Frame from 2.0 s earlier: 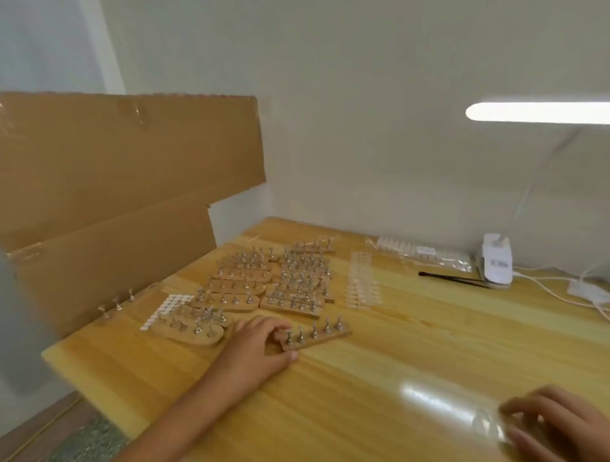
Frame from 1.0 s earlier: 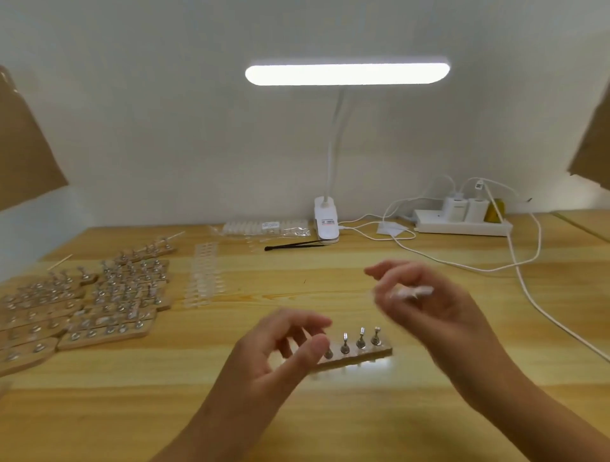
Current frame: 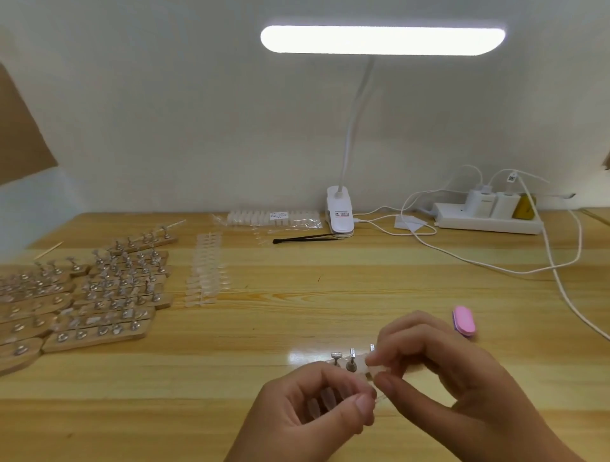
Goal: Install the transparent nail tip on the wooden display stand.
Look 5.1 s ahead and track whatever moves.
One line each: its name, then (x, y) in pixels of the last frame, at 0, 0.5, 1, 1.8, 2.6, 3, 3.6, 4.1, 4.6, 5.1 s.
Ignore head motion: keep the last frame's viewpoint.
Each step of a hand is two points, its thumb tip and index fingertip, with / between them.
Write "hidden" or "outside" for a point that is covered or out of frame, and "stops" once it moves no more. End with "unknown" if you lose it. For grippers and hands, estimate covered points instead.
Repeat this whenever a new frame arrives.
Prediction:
clear plastic nail tip strip: (360, 381) (347, 369) (349, 455) outside outside outside outside outside (370, 423) (360, 403)
transparent nail tip: hidden hidden (399, 332) (356, 376) (359, 339) (344, 352) (333, 361) stops
left hand: (386, 420)/(381, 402) (374, 412)/(375, 400) outside/(402, 442) (360, 378)/(357, 378) (349, 371)/(334, 364) (345, 367)/(343, 359) (340, 367)/(337, 360) (356, 432)/(352, 399) (379, 436)/(357, 413) (370, 400)/(361, 362)
right hand: (377, 378)/(371, 367) (363, 398)/(371, 397) (427, 369)/(388, 323) (361, 390)/(355, 373) (361, 354)/(357, 330) (347, 360)/(343, 343) (335, 364)/(333, 353) (372, 350)/(358, 323) (375, 423)/(372, 421) (368, 395)/(370, 387)

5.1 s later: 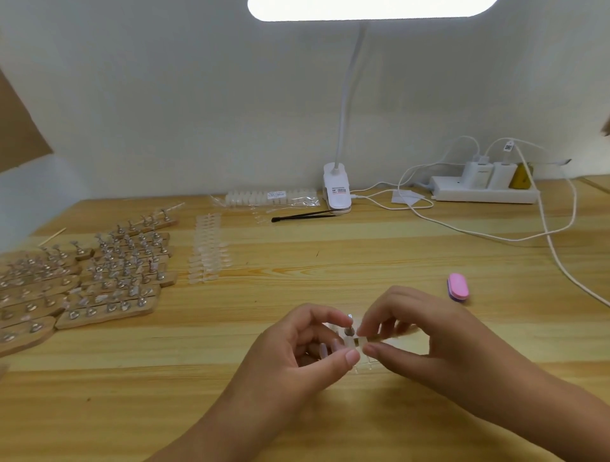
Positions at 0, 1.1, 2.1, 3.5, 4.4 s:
clear plastic nail tip strip: (356, 360) (377, 393) (388, 439) (345, 352) (357, 335)
transparent nail tip: hidden (360, 329) (349, 320) stops
left hand: (365, 356)/(357, 323) (374, 381)/(382, 345) (390, 417)/(401, 393) (370, 364)/(359, 380) (356, 336)/(359, 351)
right hand: (364, 352)/(365, 344) (368, 346)/(354, 334) (344, 326)/(349, 314) (362, 356)/(363, 353) (367, 339)/(362, 336)

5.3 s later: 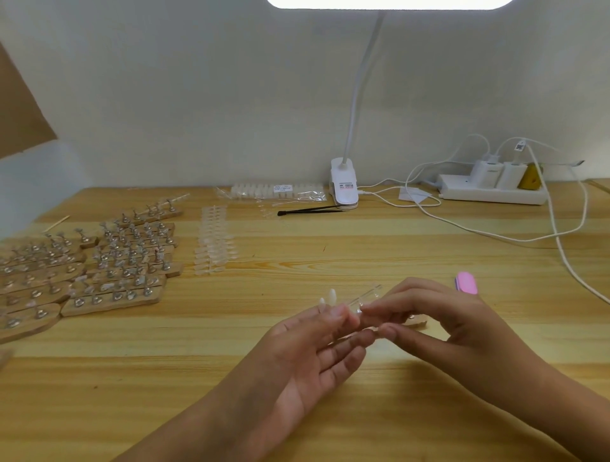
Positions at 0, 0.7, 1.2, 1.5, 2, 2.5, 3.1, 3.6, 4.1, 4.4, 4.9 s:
clear plastic nail tip strip: (349, 302) (406, 410) (407, 400) (401, 385) (362, 346) (375, 316) (348, 289) (397, 360) (396, 358) (400, 371) (376, 359)
transparent nail tip: (371, 322) (378, 309) stops
transparent nail tip: hidden hidden hidden hidden hidden (393, 297) (383, 306) (395, 304) stops
left hand: (353, 315)/(359, 327) (419, 402)/(424, 422) (412, 400)/(422, 425) (379, 373)/(412, 402) (371, 349)/(399, 369) (362, 325)/(389, 345) (340, 301)/(363, 316) (377, 348)/(409, 379) (378, 349)/(408, 379) (388, 360)/(409, 384) (377, 358)/(405, 381)
right hand: (384, 332)/(363, 309) (380, 324)/(373, 306) (376, 326)/(373, 310) (400, 321)/(387, 329) (368, 348)/(374, 351) (389, 304)/(388, 292) (384, 319)/(374, 297) (394, 315)/(388, 303) (394, 317)/(394, 308) (402, 285)/(389, 280) (371, 351)/(373, 347)

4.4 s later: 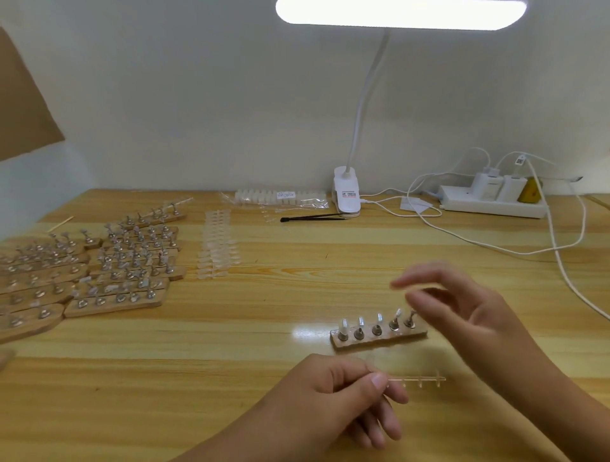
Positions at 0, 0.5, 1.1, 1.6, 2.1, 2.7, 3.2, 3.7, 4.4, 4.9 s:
clear plastic nail tip strip: (402, 380) (379, 368) (309, 298) (272, 261) hidden hidden hidden hidden hidden hidden
transparent nail tip: hidden hidden hidden (395, 305) (387, 322) (371, 340) (372, 347) (416, 307) (411, 312) (412, 311)
left hand: (390, 369)/(411, 393) (379, 366)/(407, 390) (345, 333)/(370, 309) (251, 256)/(264, 270) (295, 277)/(303, 262) (375, 344)/(382, 351) (385, 352)/(378, 362) (351, 355)/(346, 321) (347, 354)/(345, 339) (347, 354)/(345, 337)
right hand: (406, 295)/(392, 289) (374, 360)/(376, 356) (429, 300)/(406, 312) (435, 324)/(386, 292) (374, 345)/(380, 316) (373, 354)/(367, 335) (376, 355)/(369, 342) (421, 315)/(419, 306) (420, 319)/(408, 308) (413, 315)/(413, 309)

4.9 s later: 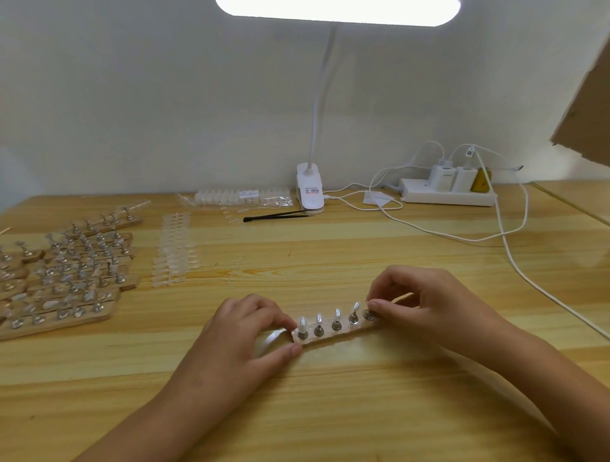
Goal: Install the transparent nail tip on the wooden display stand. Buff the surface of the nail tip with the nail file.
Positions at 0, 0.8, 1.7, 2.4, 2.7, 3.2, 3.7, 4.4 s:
wooden nail display stand: (336, 328) (349, 359) (350, 385) stops
pink and purple nail buffer: (423, 280) (423, 280) (423, 280) (423, 280) (423, 284) (399, 270) (323, 333) (331, 336)
transparent nail tip: (369, 304) hidden (354, 303) (323, 327) (297, 307) (293, 297) hidden hidden
small metal nail holder peg: (369, 313) hidden (353, 309) (322, 332) (300, 314) (297, 310) (310, 329) (317, 338)
left hand: (304, 352)/(303, 335) (330, 412)/(320, 386) (333, 366)/(330, 342) (325, 351)/(325, 338) (317, 328)/(307, 316) (306, 307)/(310, 310) (320, 338)/(322, 330) (319, 352)/(325, 342)
right hand: (370, 307)/(369, 301) (361, 313)/(359, 301) (349, 315)/(359, 311) (324, 341)/(320, 339) (419, 285)/(406, 266) (398, 284)/(387, 260) (330, 348)/(321, 307) (336, 341)/(327, 305)

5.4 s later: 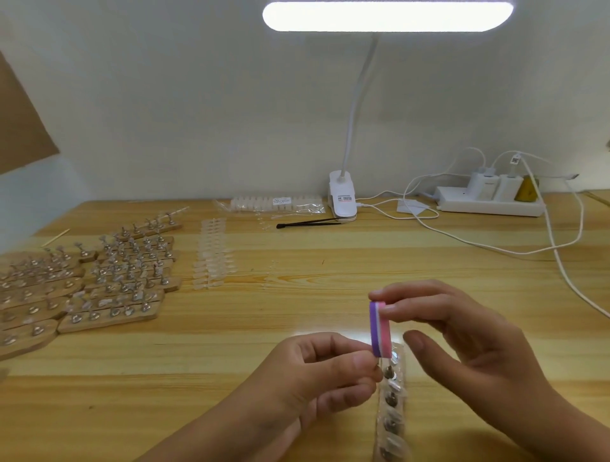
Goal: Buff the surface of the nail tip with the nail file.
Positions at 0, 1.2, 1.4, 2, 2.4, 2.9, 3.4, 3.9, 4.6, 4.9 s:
pink and purple nail buffer: (379, 330) (376, 345) (370, 334) (377, 346) (373, 319) (367, 336) (360, 355) (380, 343) (375, 335) (404, 325)
small metal nail holder peg: (376, 366) (365, 353) (371, 361) (359, 343) (360, 344) (363, 346) (366, 349) (369, 352) (365, 348) (349, 325)
left hand: (389, 383)/(384, 370) (375, 375)/(369, 365) (382, 372)/(376, 364) (372, 350)/(369, 352) (372, 352)/(376, 349) (366, 340)/(373, 346) (367, 343)/(375, 343) (379, 365)/(379, 356) (367, 351)/(377, 351) (348, 336)/(363, 333)
right hand: (404, 333)/(382, 309) (384, 342)/(366, 315) (385, 338)/(365, 315) (384, 342)/(364, 315) (374, 345)/(374, 307) (363, 354)/(371, 318) (359, 364)/(367, 331) (392, 339)/(365, 309) (386, 336)/(359, 307) (421, 325)/(392, 298)

